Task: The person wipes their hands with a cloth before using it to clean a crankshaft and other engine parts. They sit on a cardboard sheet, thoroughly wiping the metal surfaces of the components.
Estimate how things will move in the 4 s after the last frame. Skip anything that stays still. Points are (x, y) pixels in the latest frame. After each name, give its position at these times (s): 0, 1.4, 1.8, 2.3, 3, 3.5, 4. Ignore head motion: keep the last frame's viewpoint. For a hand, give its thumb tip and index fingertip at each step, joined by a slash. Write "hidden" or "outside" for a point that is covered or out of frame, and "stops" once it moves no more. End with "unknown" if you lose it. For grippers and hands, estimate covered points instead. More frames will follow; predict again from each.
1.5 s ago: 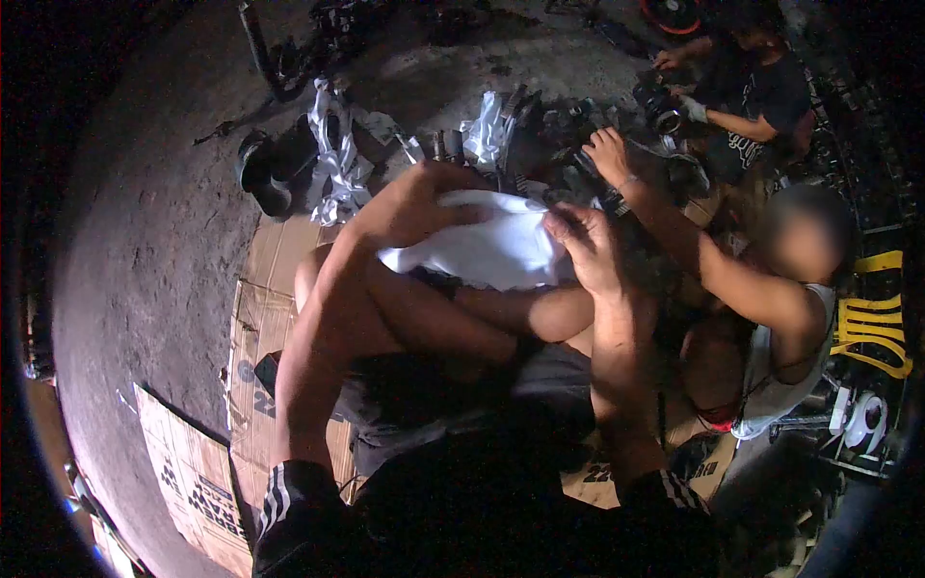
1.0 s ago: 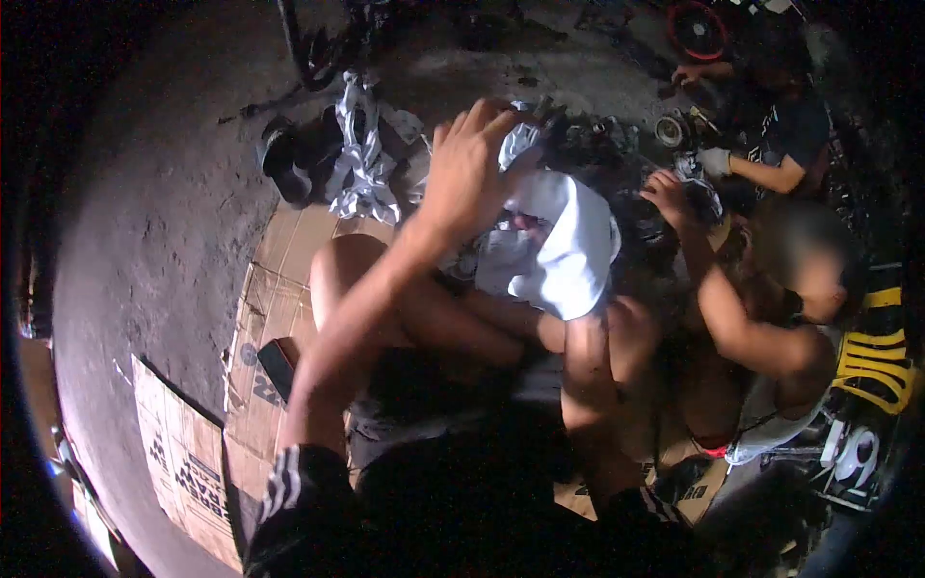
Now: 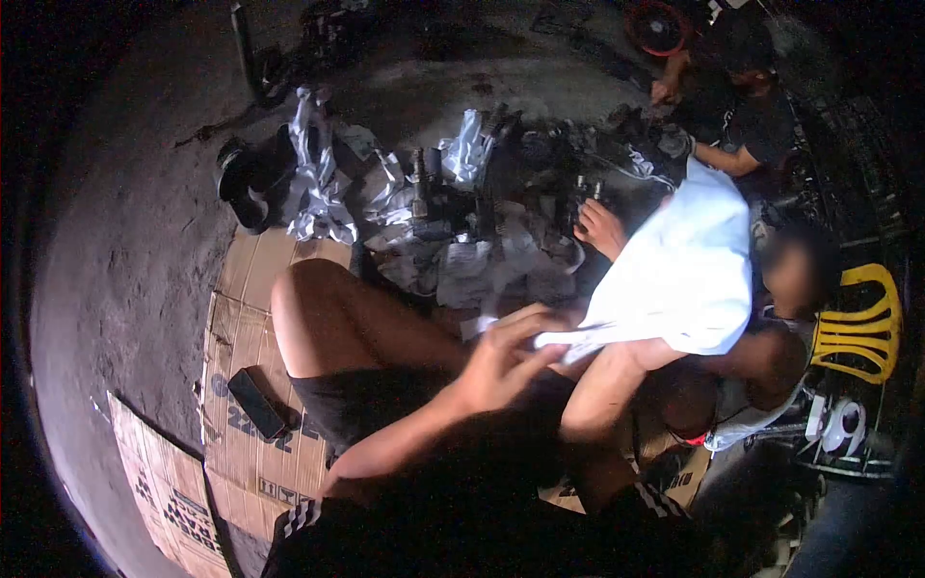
white cloth rag: (679, 275) (422, 257) (406, 234) (485, 280) (470, 262) (414, 272) (356, 223)
left hand: (560, 350)/(568, 333) (460, 326)/(442, 277) (467, 358)/(508, 302) (484, 409)/(527, 347) (488, 404)/(518, 335) (492, 409)/(513, 327) (300, 216)/(342, 181)
right hand: (665, 261)/(685, 240) (463, 306)/(448, 221) (469, 342)/(462, 271) (502, 350)/(503, 295) (522, 342)/(527, 302) (627, 128)/(622, 111) (490, 312)/(476, 318)

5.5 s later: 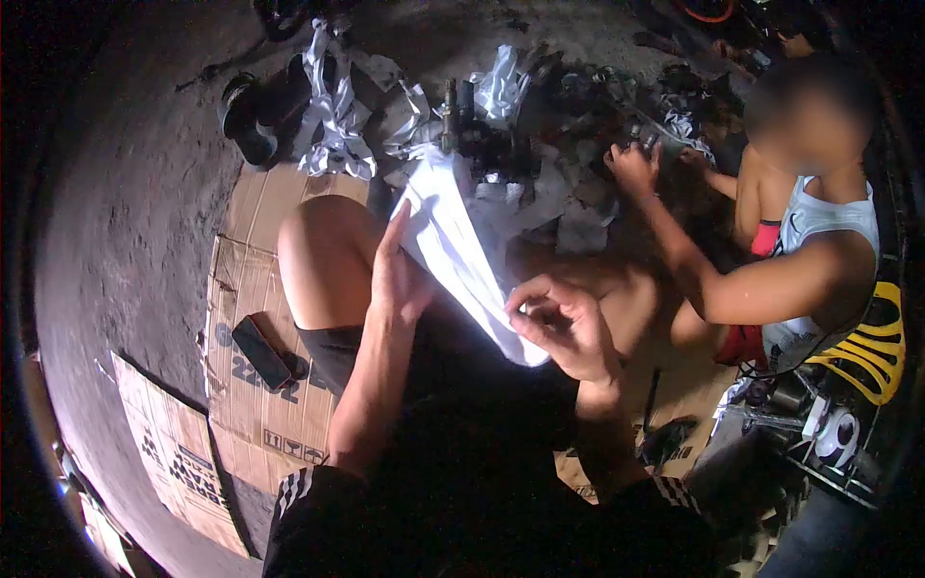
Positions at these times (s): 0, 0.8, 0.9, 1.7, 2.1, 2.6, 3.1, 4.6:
white cloth rag: (462, 260) (466, 227) (473, 230) (549, 238) (541, 200) (502, 226) (529, 258) (560, 181)
left hand: (406, 205)/(438, 197) (451, 214)/(450, 208) (456, 212)/(456, 205) (434, 205)/(453, 202) (486, 193)/(500, 184) (127, 203)/(136, 185) (183, 160)/(198, 145) (476, 190)/(517, 158)
right hand: (515, 324)/(514, 310) (503, 222)/(500, 214) (506, 220)/(503, 211) (673, 197)/(669, 171) (622, 211)/(620, 158) (758, 257)/(760, 233) (743, 268)/(747, 245) (644, 195)/(644, 187)

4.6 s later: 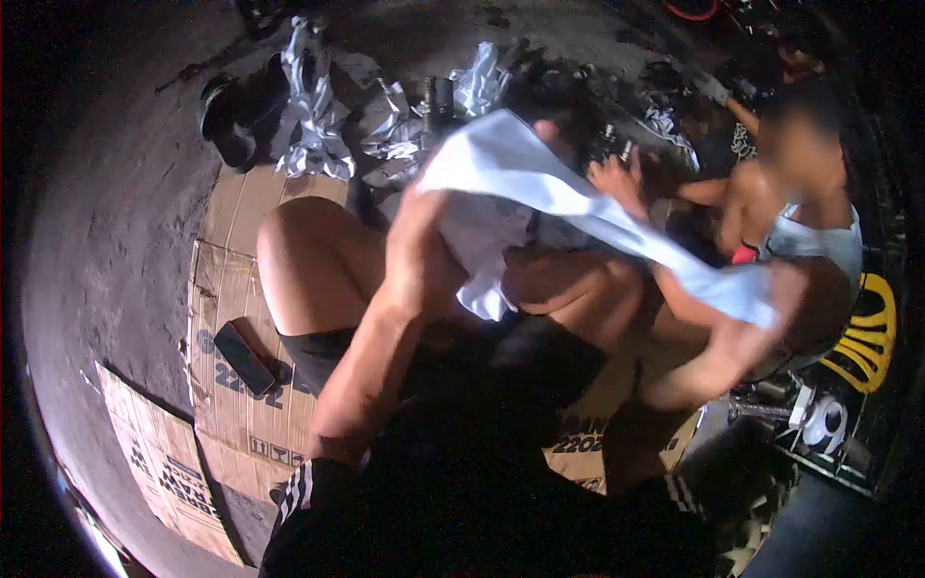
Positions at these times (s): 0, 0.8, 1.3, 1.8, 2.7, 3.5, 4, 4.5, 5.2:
white cloth rag: (542, 181) (579, 274) (436, 248) (471, 244) (450, 213) (468, 308) (416, 247) (513, 138) (458, 177)
left hand: (460, 195)/(500, 161) (509, 314)/(522, 293) (432, 238)/(454, 205) (440, 216)/(465, 206) (446, 191)/(474, 175) (463, 303)/(482, 266) (404, 218)/(423, 193) (369, 76)/(385, 70) (420, 94)/(418, 93)
right hand: (626, 193)/(626, 185) (637, 259)/(591, 236) (456, 291)/(463, 255) (482, 280)/(478, 252) (481, 314)/(536, 251) (699, 304)/(610, 199) (477, 372)/(483, 322) (510, 159)/(521, 133) (461, 191)/(461, 170)

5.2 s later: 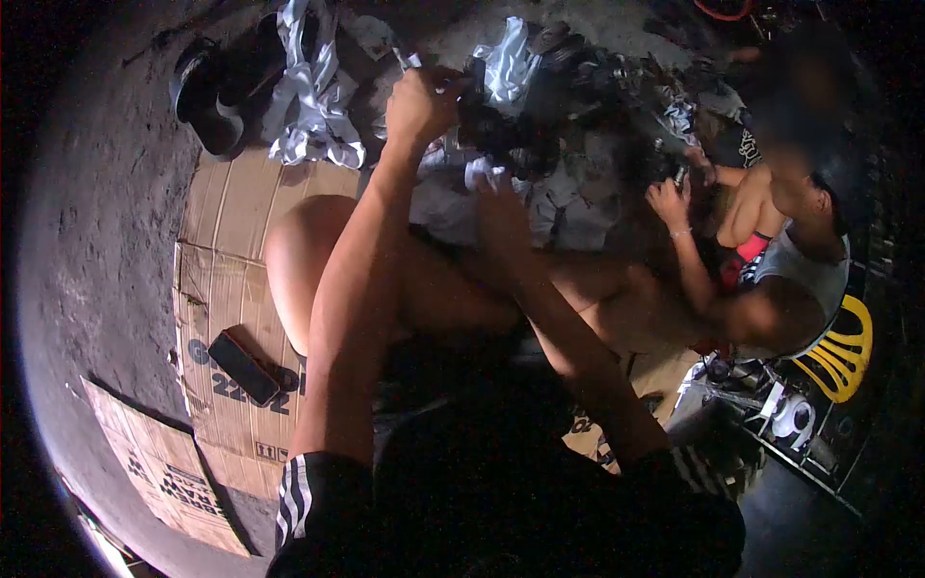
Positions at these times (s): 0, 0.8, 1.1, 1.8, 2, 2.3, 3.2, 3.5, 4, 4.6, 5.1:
white cloth rag: (487, 175) (454, 177) (451, 171) (465, 173) (497, 175) (498, 116) (455, 112) (487, 151) (476, 177) (508, 183) (496, 164)
dark metal crankshaft: (494, 130) (490, 141) (487, 144) (497, 141) (491, 136) (476, 135) (515, 125) (515, 125) (505, 149) (506, 143) (491, 132)
left hand: (460, 83)/(455, 78) (461, 84)/(452, 80) (469, 93)/(455, 83) (475, 92)/(458, 82) (471, 92)/(456, 81) (474, 88)/(456, 81) (284, 32)/(298, 14) (334, 23)/(334, 13) (496, 106)/(470, 77) (492, 106)/(487, 87) (492, 109)/(490, 86)
right hand: (490, 191)/(491, 168) (458, 208)/(461, 168) (439, 213)/(457, 164) (471, 216)/(471, 177) (490, 204)/(489, 172) (489, 141)/(498, 115) (451, 131)/(454, 102) (486, 169)/(480, 150) (480, 194)/(479, 164) (524, 183)/(520, 178) (515, 170)/(516, 173)

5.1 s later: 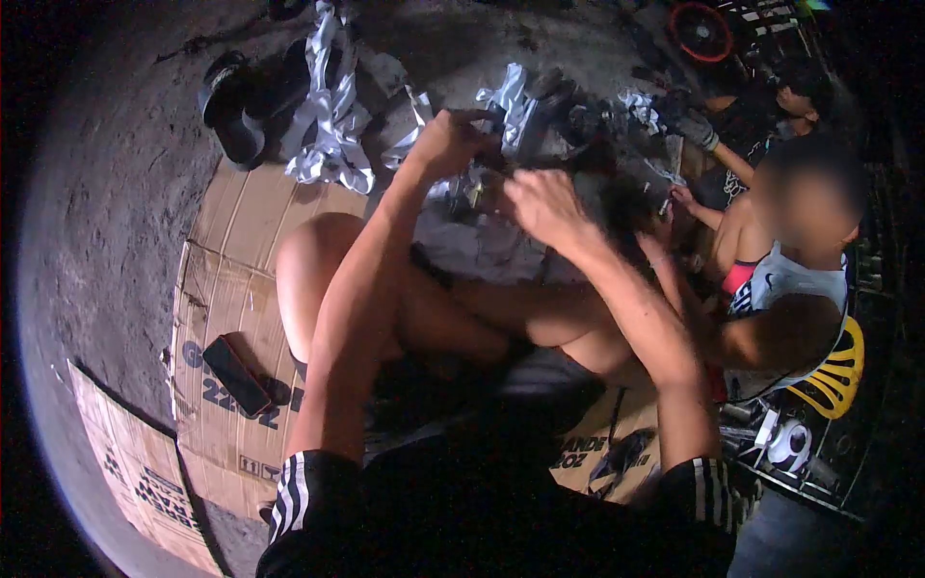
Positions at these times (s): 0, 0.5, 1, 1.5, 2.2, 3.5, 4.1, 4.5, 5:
white cloth rag: (494, 191) (507, 189) (505, 194) hidden hidden hidden (550, 220) (546, 208) (537, 208)
dark metal crankshaft: (491, 162) (486, 167) (495, 174) (512, 186) (502, 182) stops
left hand: (493, 142)/(491, 123) (489, 142)/(491, 117) (490, 144)/(493, 122) (493, 138)/(494, 125) (508, 141)/(472, 127) (506, 143)/(469, 136) (505, 140)/(477, 146) (507, 142)/(475, 147) (512, 146)/(479, 146)
right hand: (511, 197)/(512, 200) (526, 211)/(518, 199) (511, 215)/(499, 198) (488, 256)/(482, 240) (546, 190)/(548, 192) (550, 208)/(554, 211) (547, 198)/(542, 204) (546, 209)/(550, 195) (556, 193)/(546, 193)

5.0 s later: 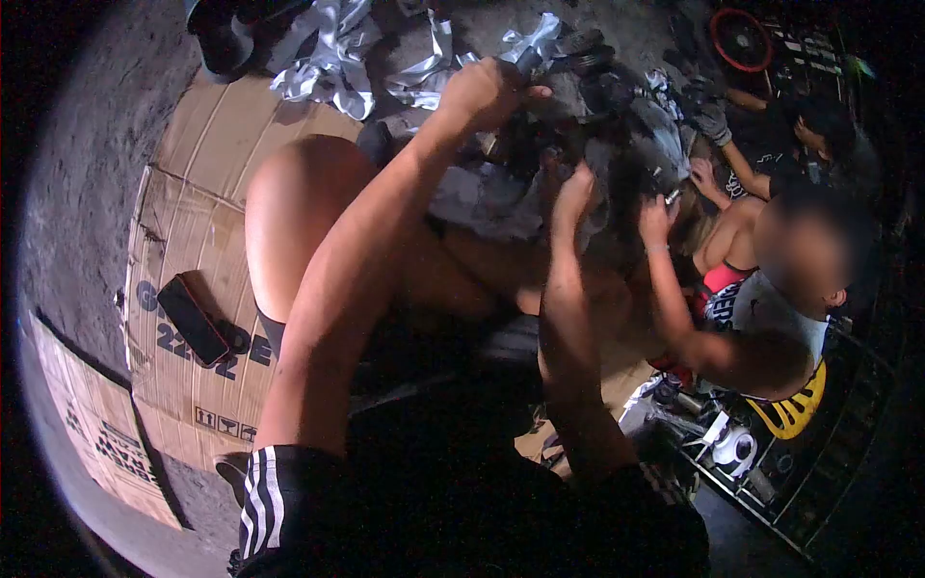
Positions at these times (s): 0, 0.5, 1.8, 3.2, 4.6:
white cloth rag: (556, 171) hidden (536, 124) (525, 104) (560, 282)
dark metal crankshaft: (526, 139) (526, 133) (530, 132) (504, 158) (554, 171)
left hand: (549, 98)/(506, 90) (549, 97)/(510, 97) (533, 161)/(505, 144) (516, 187)/(494, 166) (518, 225)/(511, 185)
right hand: (582, 160)/(568, 156) (567, 105)/(566, 103) (549, 132)/(555, 134) (527, 99)/(530, 94) (569, 274)/(565, 249)

